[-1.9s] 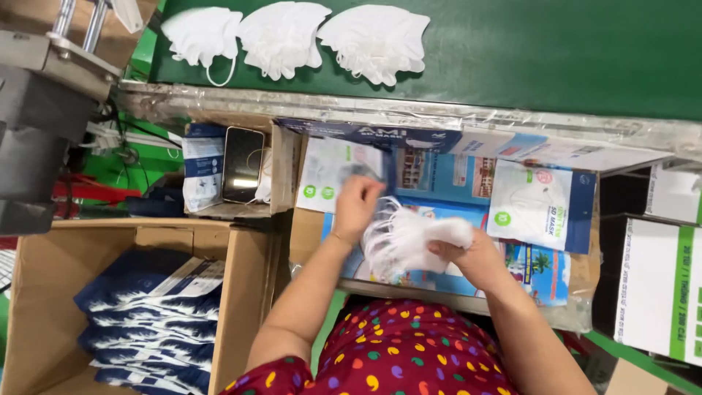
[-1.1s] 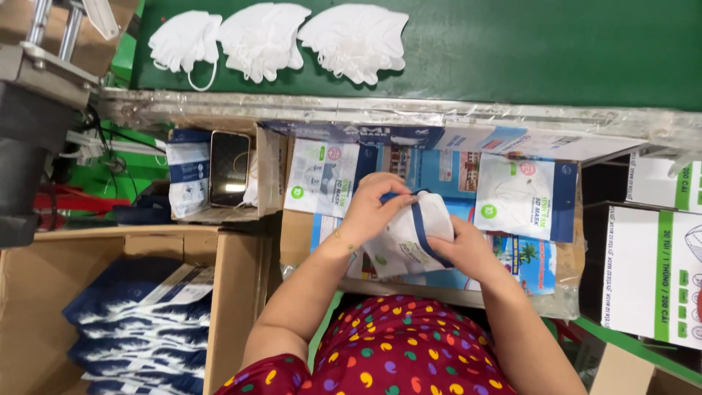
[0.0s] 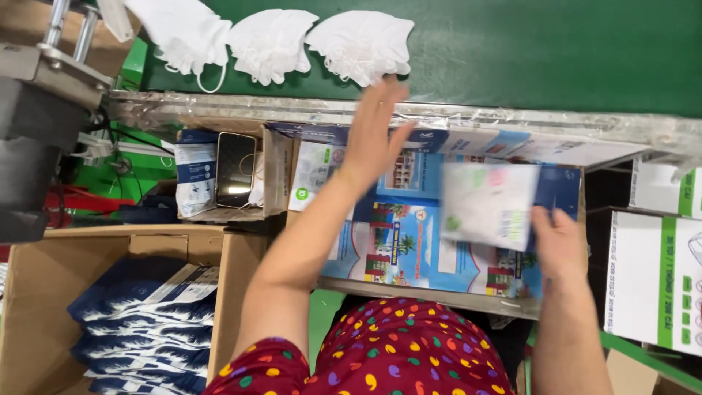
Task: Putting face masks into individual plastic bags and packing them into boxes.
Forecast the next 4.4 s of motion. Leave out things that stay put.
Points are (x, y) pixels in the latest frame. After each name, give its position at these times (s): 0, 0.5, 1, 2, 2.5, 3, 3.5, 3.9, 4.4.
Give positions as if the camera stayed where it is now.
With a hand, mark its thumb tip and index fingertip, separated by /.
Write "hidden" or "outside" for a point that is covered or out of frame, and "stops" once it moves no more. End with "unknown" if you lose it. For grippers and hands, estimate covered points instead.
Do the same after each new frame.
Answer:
stack of white face masks: (362, 45) (407, 65) (425, 205) (420, 202) (417, 213) (424, 222) hidden hidden hidden
stack of white face masks: (271, 44) (271, 44) (271, 44) (271, 44) (271, 44) (271, 44) (271, 44) (271, 44) (372, 32)
white and navy mask bag: (499, 205) (532, 192) (520, 193) (520, 193) (520, 193) (520, 193) (520, 193) (520, 193) hidden
white and navy mask bag: (315, 176) (315, 176) (315, 176) (325, 171) (369, 179) (392, 235) (405, 243) (407, 244) (533, 197)
left hand: (412, 124)/(404, 91) (389, 102)/(383, 89) (412, 236)/(420, 174) (356, 175)/(350, 166) (397, 213)/(386, 206) (409, 208)/(406, 195) (414, 218)/(415, 210) (417, 226)/(417, 219) (385, 69)/outside
right hand: (532, 210)/(526, 212) (545, 203)/(568, 178) (421, 228)/(444, 183) (432, 217)/(431, 202) (421, 214)/(426, 201) (417, 240)/(415, 229) (429, 246)/(426, 235) (428, 231)/(426, 228) (573, 201)/(569, 200)

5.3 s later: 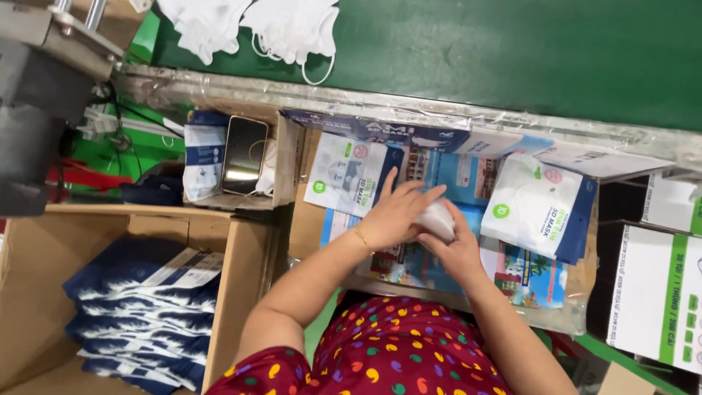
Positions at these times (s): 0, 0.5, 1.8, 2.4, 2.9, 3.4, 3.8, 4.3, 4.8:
stack of white face masks: (437, 218) (545, 325) (484, 230) hidden hidden hidden hidden hidden hidden
stack of white face masks: (292, 26) (292, 26) (292, 26) (292, 26) (292, 26) (292, 26) (360, 8) (433, 206) (432, 236)
white and navy mask bag: (351, 176) (347, 175) (413, 246) (419, 252) (432, 258) (523, 200) (544, 206) (531, 196) (531, 196)
left hand: (419, 233)/(442, 188) (383, 193)/(381, 176) (418, 217)/(418, 198) (424, 225)/(425, 218) (442, 239)/(435, 233) (406, 143)/(397, 110) (355, 38)/(348, 23) (396, 213)/(385, 160) (411, 247)/(429, 215)
right hand: (419, 238)/(442, 199) (442, 253)/(439, 244) (432, 252)/(432, 234) (444, 244)/(443, 231) (453, 253)/(451, 236) (564, 204)/(555, 208) (590, 218)/(620, 205) (444, 228)/(452, 205) (424, 246)/(421, 233)

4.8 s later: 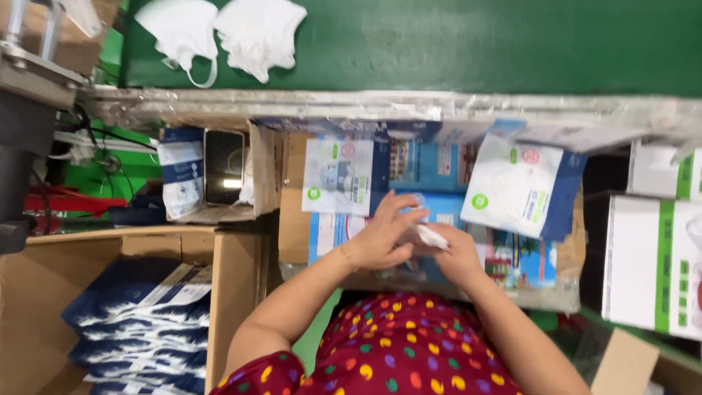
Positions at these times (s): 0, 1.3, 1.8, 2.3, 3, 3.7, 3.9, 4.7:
stack of white face masks: (429, 235) (450, 222) hidden hidden hidden hidden hidden hidden
white and navy mask bag: (344, 177) (408, 216) (415, 240) (437, 263) (537, 191) hidden hidden hidden
bunch of filled mask bags: hidden hidden hidden hidden hidden (510, 225) (497, 232) outside
left hand: (409, 245)/(424, 213) (421, 222)/(418, 208) (439, 225)/(437, 222) (438, 245)/(437, 238) (474, 185)/(449, 143) (464, 252)/(475, 175) (465, 250)/(472, 196) (513, 285)/(534, 268)
right hand: (424, 243)/(420, 230) (439, 244)/(433, 231) (434, 256)/(435, 248) (447, 249)/(441, 242) (560, 197)/(555, 195) (515, 255)/(592, 207) (505, 262)/(561, 222) outside

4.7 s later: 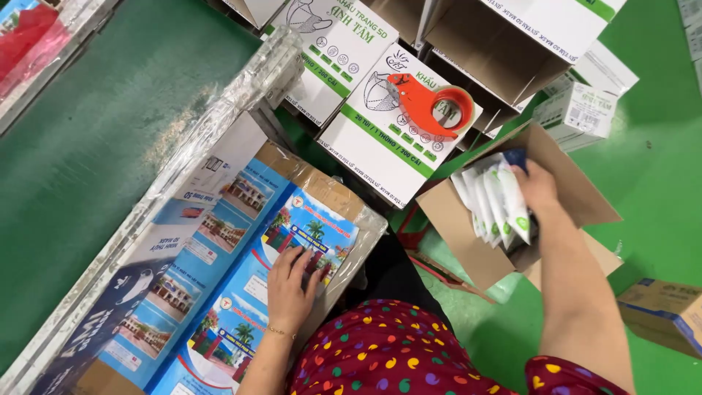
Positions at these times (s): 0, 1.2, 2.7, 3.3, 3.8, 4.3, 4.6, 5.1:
bunch of filled mask bags: (496, 201) hidden hidden hidden hidden hidden (482, 177) (482, 177)
stack of empty mask bags: hidden hidden outside outside outside outside (204, 379) (158, 391)
left hand: (319, 273)/(309, 252) (306, 301)/(292, 283) outside outside outside (194, 384)/(198, 360) (209, 355)/(213, 333) (222, 371)/(183, 368)
right hand: (513, 166)/(519, 165) (389, 196)/(371, 176) (288, 222)/(278, 214) unknown

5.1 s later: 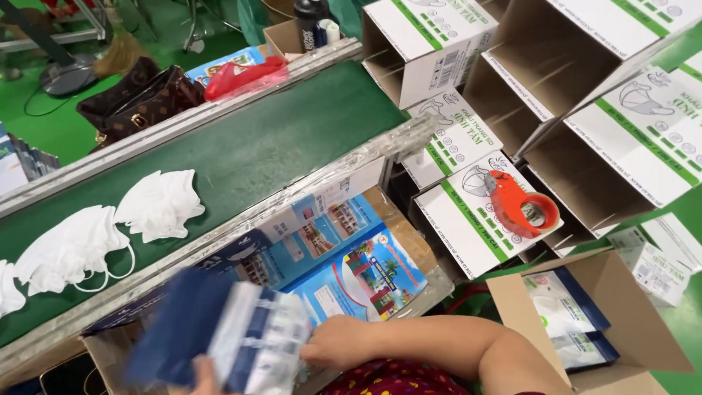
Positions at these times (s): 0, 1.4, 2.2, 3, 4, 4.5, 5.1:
stack of white face masks: (160, 204) (160, 204) (200, 176) (316, 294) (317, 296) (307, 302) hidden
stack of empty mask bags: (225, 335) (177, 338) stops
white and navy mask bag: hidden hidden hidden hidden (209, 317) (255, 306) (282, 342)
left hand: (237, 374)/(215, 347) (287, 349)/(300, 341) (219, 207)/(196, 169) (315, 326)/(303, 273) (240, 302)/(235, 298) (284, 325)/(276, 325) (283, 312)/(284, 310)
right hand: (312, 362)/(318, 356) (312, 373)/(296, 361) (334, 312)/(332, 297) (322, 318)/(323, 279) (333, 310)/(320, 290) (302, 306)/(302, 296) (313, 343)/(305, 335)

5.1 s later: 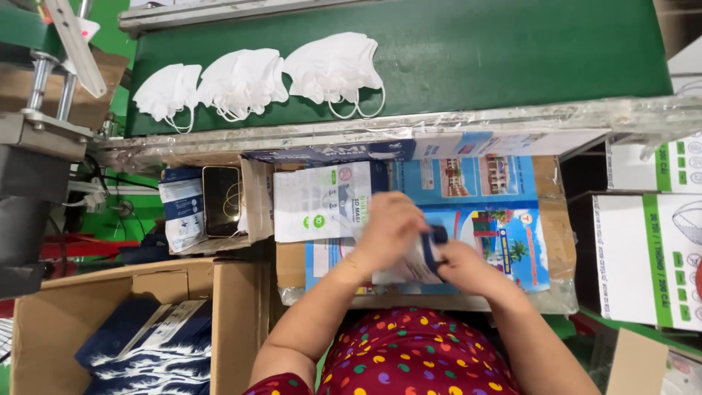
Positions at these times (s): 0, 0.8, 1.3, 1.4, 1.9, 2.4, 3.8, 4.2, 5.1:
stack of white face masks: (332, 68) (332, 68) (332, 68) (339, 59) (447, 207) (441, 247) (434, 227) (436, 233) hidden
white and navy mask bag: (406, 250) (423, 264) (501, 193) (498, 194) (501, 200) stops
white and navy mask bag: hidden hidden hidden hidden hidden hidden (394, 210) (400, 255) (417, 272)
left hand: (423, 227)/(424, 225) (440, 241)/(430, 235) (395, 124)/(378, 79) (366, 95)/(342, 39) (418, 230)/(419, 200) (427, 266)/(435, 215) (406, 235)/(399, 231) (410, 224)/(408, 214) (429, 249)/(427, 243)
right hand: (431, 266)/(426, 255) (445, 249)/(439, 239) (528, 201)/(526, 202) (536, 201)/(550, 193) (461, 230)/(464, 202) (429, 262)/(435, 234) (431, 230)/(438, 223) (425, 253)/(422, 240) (442, 252)/(437, 244)

